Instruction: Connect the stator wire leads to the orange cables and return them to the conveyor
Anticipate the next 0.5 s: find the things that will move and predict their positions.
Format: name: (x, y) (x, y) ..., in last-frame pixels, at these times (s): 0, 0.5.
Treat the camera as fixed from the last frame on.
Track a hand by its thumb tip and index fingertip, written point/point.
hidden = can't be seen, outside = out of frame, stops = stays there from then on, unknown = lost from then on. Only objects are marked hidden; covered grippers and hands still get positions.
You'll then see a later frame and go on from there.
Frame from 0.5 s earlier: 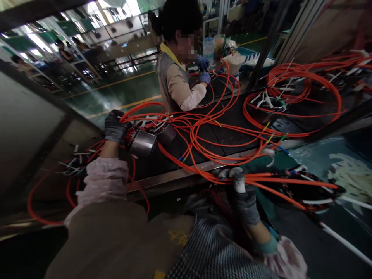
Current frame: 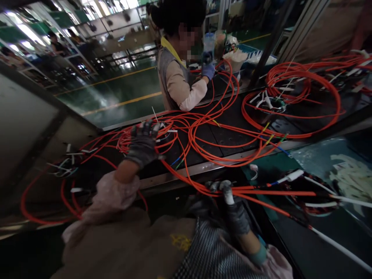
stator with orange cables and white sleeves: (152, 139) (158, 132)
left hand: (162, 152)/(155, 123) (168, 125)/(154, 120)

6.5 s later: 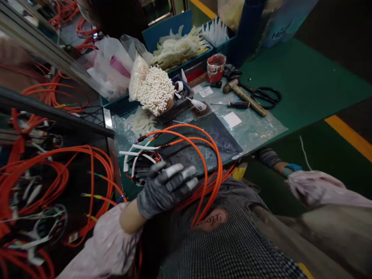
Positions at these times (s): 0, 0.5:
left hand: (188, 182)/(196, 181) (269, 177)/(264, 160)

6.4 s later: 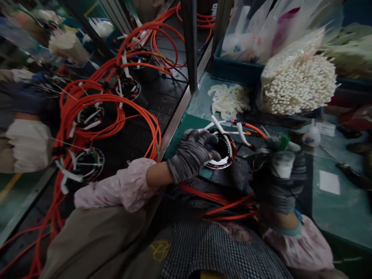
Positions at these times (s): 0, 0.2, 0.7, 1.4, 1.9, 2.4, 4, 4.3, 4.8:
stator with orange cables and white sleeves: (219, 151) (213, 144) (215, 147) (219, 156) (214, 165) (211, 167) (236, 168) (239, 168) (221, 148)
small green circuit board with cable: hidden (217, 145) (206, 149) (206, 165) hidden hidden (225, 185) (229, 183) (207, 150)
left hand: (211, 157)/(216, 155) (206, 167)/(216, 164) (212, 137)/(213, 132) (213, 149)/(214, 138) (207, 170)/(220, 148) (206, 184)/(212, 152) (231, 184)/(239, 159) (236, 186)/(246, 160) (222, 156)/(219, 125)

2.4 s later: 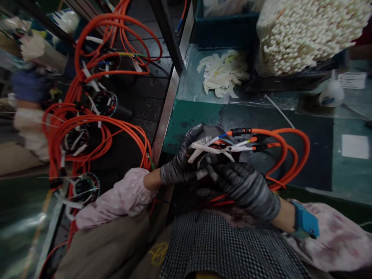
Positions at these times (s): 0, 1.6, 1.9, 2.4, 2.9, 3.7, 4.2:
stator with orange cables and white sleeves: (210, 153) (238, 149) (242, 149) (218, 130) stops
small green circuit board with cable: hidden (226, 170) (231, 167) (204, 135) (211, 137) (223, 139) (223, 140)
left hand: (207, 172)/(208, 137) (234, 167)/(238, 140) (239, 169)/(247, 139) (221, 140)/(212, 105) (231, 158)/(223, 138) (226, 146)/(222, 145) (222, 147)/(222, 145)
right hand: (224, 175)/(211, 171) (248, 165)/(246, 160) (243, 164)/(247, 155) (233, 125)/(221, 127) (237, 151)/(228, 146) (312, 80)/(335, 64) (358, 54)/(336, 58)

